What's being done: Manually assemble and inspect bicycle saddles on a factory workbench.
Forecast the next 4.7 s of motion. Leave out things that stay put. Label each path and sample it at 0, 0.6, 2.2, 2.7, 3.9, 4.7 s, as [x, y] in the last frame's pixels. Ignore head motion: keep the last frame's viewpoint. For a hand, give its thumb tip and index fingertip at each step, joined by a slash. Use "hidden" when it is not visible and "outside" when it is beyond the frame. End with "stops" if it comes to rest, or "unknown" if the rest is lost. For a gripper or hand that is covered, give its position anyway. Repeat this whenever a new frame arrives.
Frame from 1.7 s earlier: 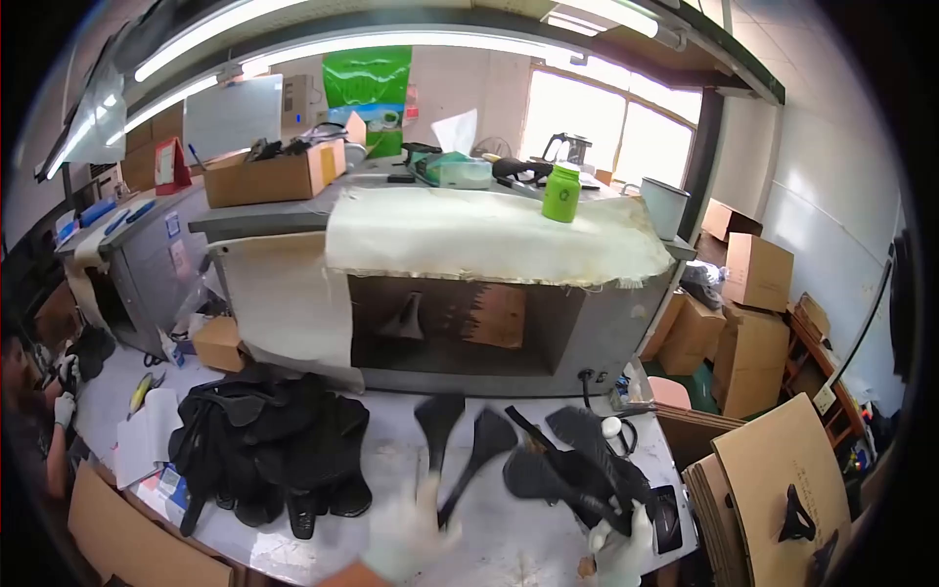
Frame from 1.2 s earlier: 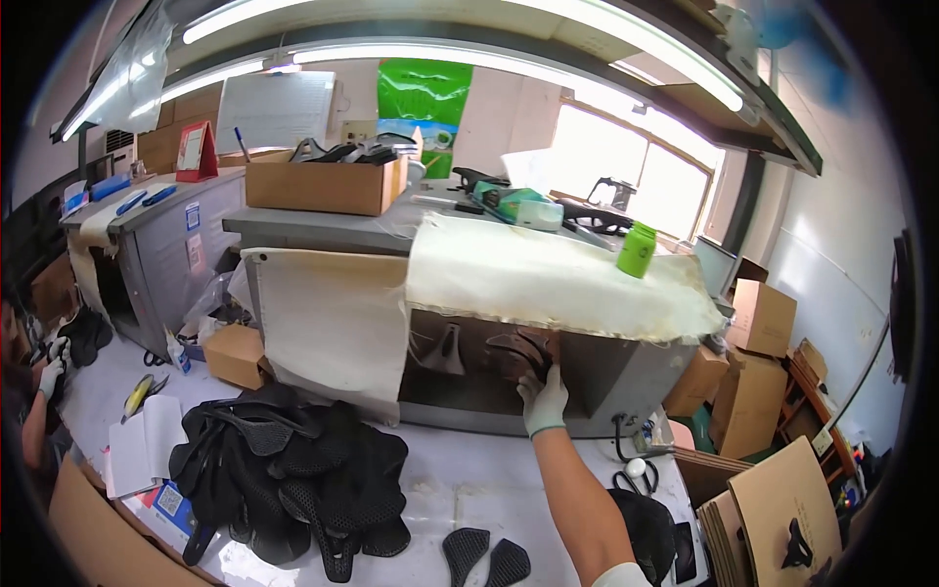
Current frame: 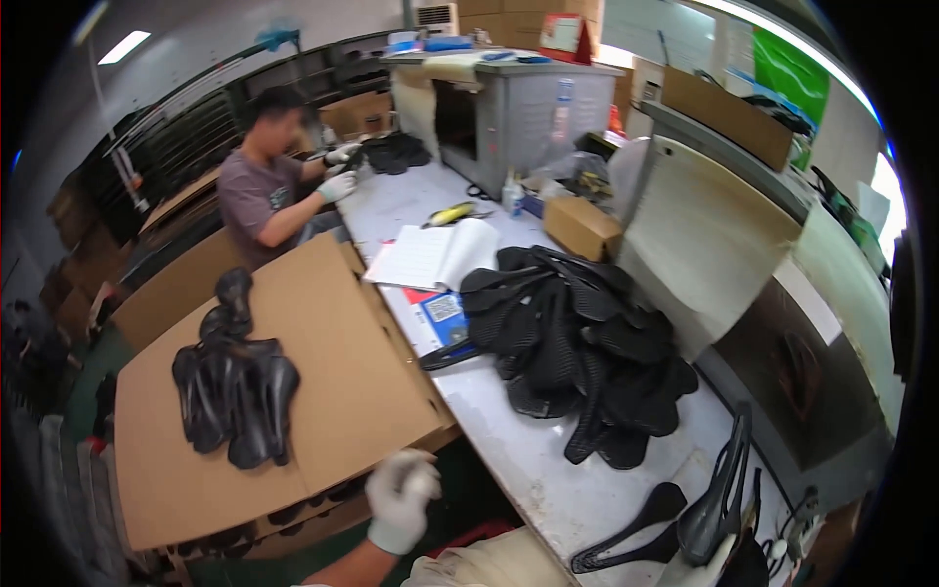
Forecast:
black honeycomb saddle pad: [643, 534] [643, 534] [615, 498] outside [624, 568] [616, 572]
black saddle shell with rails: [719, 496] [708, 526] [610, 582] [675, 556] [637, 573] outside
black saddle shell with rails: [261, 408] [499, 411] [794, 354] [794, 354] hidden hidden
left hand: [427, 475]/[428, 461] [452, 461]/[441, 440] [576, 495]/[611, 452] outside/[704, 578] [611, 571]/[641, 541] [600, 573]/[628, 537]
right hand: [714, 531]/[735, 518] [708, 571]/[697, 546] outside outside/[689, 586] outside/[642, 566] outside/[642, 561]

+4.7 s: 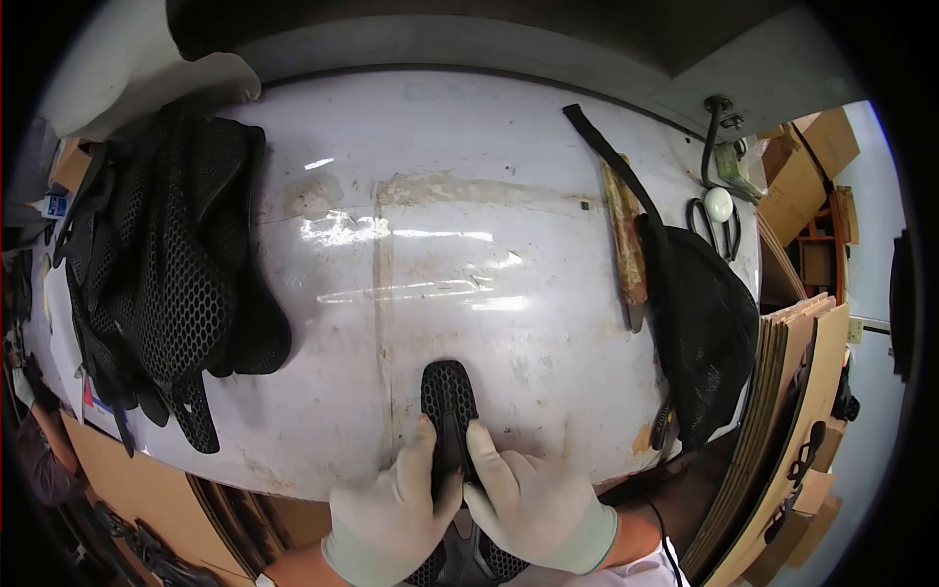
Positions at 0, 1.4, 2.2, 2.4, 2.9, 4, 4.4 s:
black honeycomb saddle pad: [453, 470] [481, 491] [480, 493] [482, 490] [484, 485] [460, 486] [449, 485]
black saddle shell with rails: [462, 550] [463, 545] [462, 547] [465, 544] [465, 543] [462, 511] [460, 507]
left hand: [437, 480]/[418, 416] [432, 454]/[444, 384] [434, 449]/[444, 383] [440, 448]/[449, 383] [442, 451]/[450, 386] [438, 554]/[436, 486] [398, 581]/[403, 522]
right hand: [471, 488]/[478, 425] [519, 568]/[496, 543] [516, 581]/[496, 545] [506, 579]/[488, 543] [503, 550]/[490, 514] [508, 543]/[488, 530] [507, 542]/[487, 532]

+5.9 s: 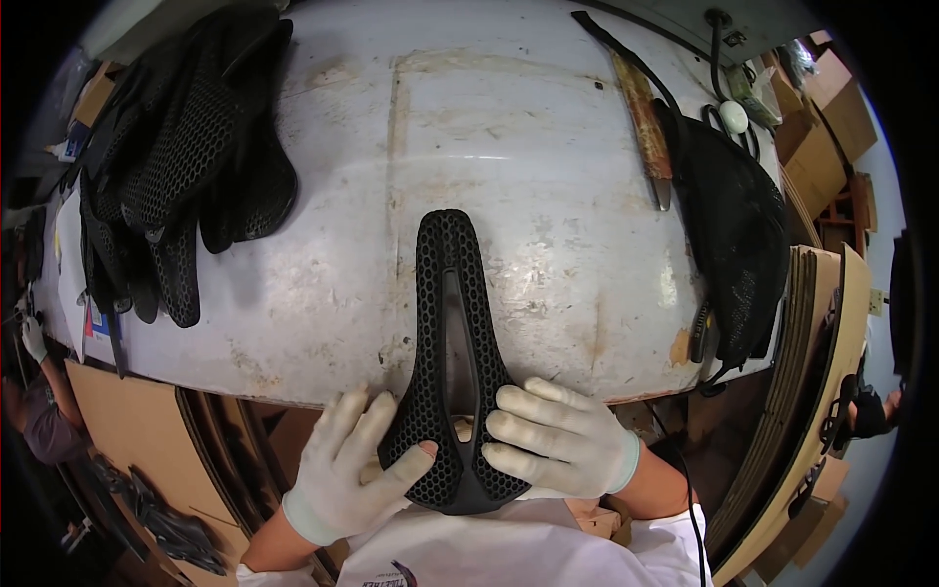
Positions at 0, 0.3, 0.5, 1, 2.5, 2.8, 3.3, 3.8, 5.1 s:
black honeycomb saddle pad: [455, 374] [457, 375] [456, 377] [454, 378] [504, 441] [467, 489] [439, 515] [454, 519] [451, 481]
black saddle shell with rails: [462, 404] [463, 402] [462, 400] [463, 400] [514, 432] [465, 480] [428, 466] [396, 457] [438, 448]
left hand: [424, 481]/[430, 448] [414, 465]/[433, 455] [421, 469]/[439, 455] [437, 324]/[431, 272] [483, 477]/[472, 425] [461, 499]/[453, 454] [449, 516]/[434, 471] [428, 505]/[436, 477] [281, 539]/[344, 440]
right hand: [517, 465]/[491, 446] [516, 467]/[492, 446] [516, 468]/[489, 447] [518, 461]/[490, 446] [464, 473]/[503, 408] [444, 518]/[500, 471] [431, 541]/[473, 502] [448, 540]/[489, 501] [582, 485]/[585, 437]

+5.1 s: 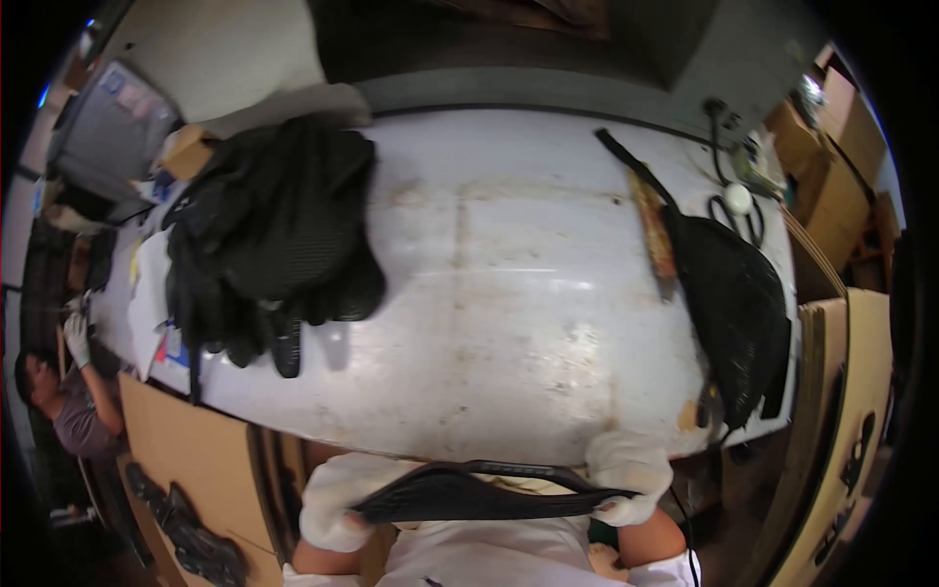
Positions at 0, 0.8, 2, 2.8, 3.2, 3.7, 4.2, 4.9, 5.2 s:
black honeycomb saddle pad: [484, 506] [493, 518] [481, 511] [478, 509] [482, 510] [469, 519] [469, 514] stops
black saddle shell with rails: [477, 481] [491, 489] [482, 470] [482, 471] [484, 471] [470, 469] [473, 457] stops
left hand: [356, 525]/[405, 475] [404, 535]/[449, 498] [402, 515]/[422, 486] [381, 510]/[412, 483] [386, 504]/[413, 482] [436, 539]/[445, 501] [434, 529]/[435, 500] [436, 521]/[431, 490] [435, 520]/[425, 495]
right hand: [589, 520]/[595, 485] [583, 553]/[605, 504] [540, 532]/[550, 481] [540, 540]/[542, 481] [541, 545]/[545, 483] [503, 524]/[546, 484] [505, 527]/[571, 495] [492, 526]/[568, 498] [491, 528]/[565, 501]

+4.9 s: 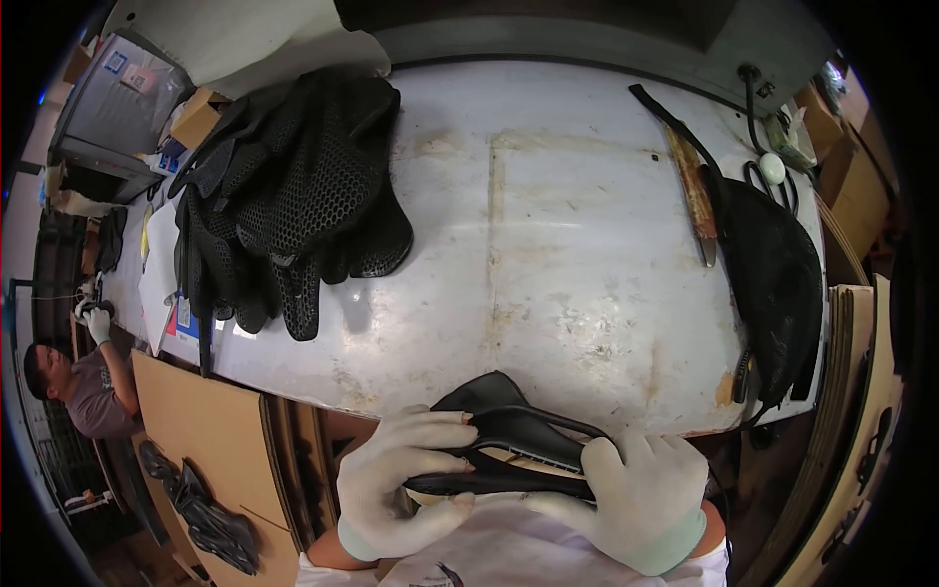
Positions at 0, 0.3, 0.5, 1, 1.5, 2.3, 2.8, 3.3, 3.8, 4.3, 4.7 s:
black honeycomb saddle pad: [496, 484] [499, 485] [496, 478] [497, 465] [501, 461] [498, 462] [543, 374] [520, 372] [502, 360] [488, 354] [485, 353]
black saddle shell with rails: [506, 423] [507, 423] [507, 419] [510, 413] [513, 409] [511, 409] [557, 438] [531, 443] [517, 434] [508, 428] [505, 430]
left hand: [467, 501]/[463, 466] [466, 499]/[455, 471] [496, 492]/[447, 469] [499, 479]/[454, 449] [507, 477]/[468, 442] [513, 477]/[470, 444] [527, 522]/[535, 385] [548, 500]/[533, 374] [552, 500]/[506, 351] [551, 489]/[482, 345] [553, 505]/[467, 337]
right hand: [526, 505]/[608, 476] [525, 507]/[606, 479] [522, 502]/[600, 469] [522, 491]/[603, 462] [523, 478]/[601, 443] [531, 473]/[605, 453] [611, 430]/[569, 368] [568, 443]/[545, 374] [558, 453]/[519, 407] [561, 468]/[521, 421] [581, 488]/[521, 424]

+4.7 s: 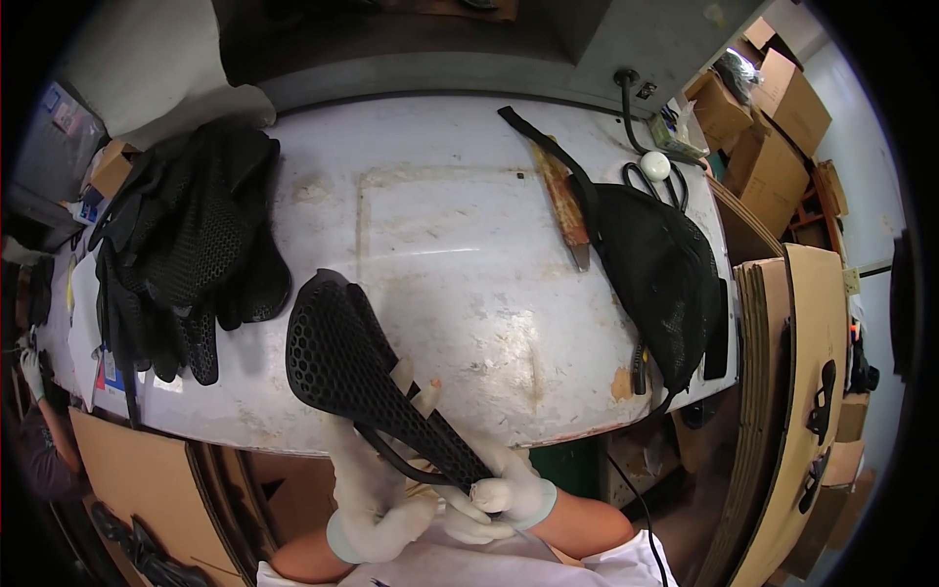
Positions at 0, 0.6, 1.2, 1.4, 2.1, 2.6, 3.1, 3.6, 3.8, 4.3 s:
black honeycomb saddle pad: [359, 379] [412, 423] [429, 512] [434, 528] [424, 525] [452, 495] [499, 484] [501, 485] [500, 486] [465, 489]
black saddle shell with rails: [387, 446] [404, 470] [448, 487] [449, 492] [441, 481] [436, 440] [460, 439] [460, 438] [456, 436] [441, 434]
left hand: [439, 510]/[339, 365] [393, 487]/[407, 443] [395, 546]/[421, 511] [412, 557]/[426, 518] [409, 549]/[417, 509] [439, 521]/[441, 468] [475, 526]/[484, 465] [473, 517]/[473, 474] [474, 516]/[470, 474] [470, 525]/[453, 473]
right hand: [476, 495]/[411, 442] [501, 461]/[533, 374] [478, 539]/[476, 501] [477, 551]/[477, 508] [460, 552]/[444, 500] [479, 498]/[469, 467] [481, 503]/[513, 451] [488, 498]/[504, 461] [488, 495]/[503, 463] [472, 507]/[480, 463]

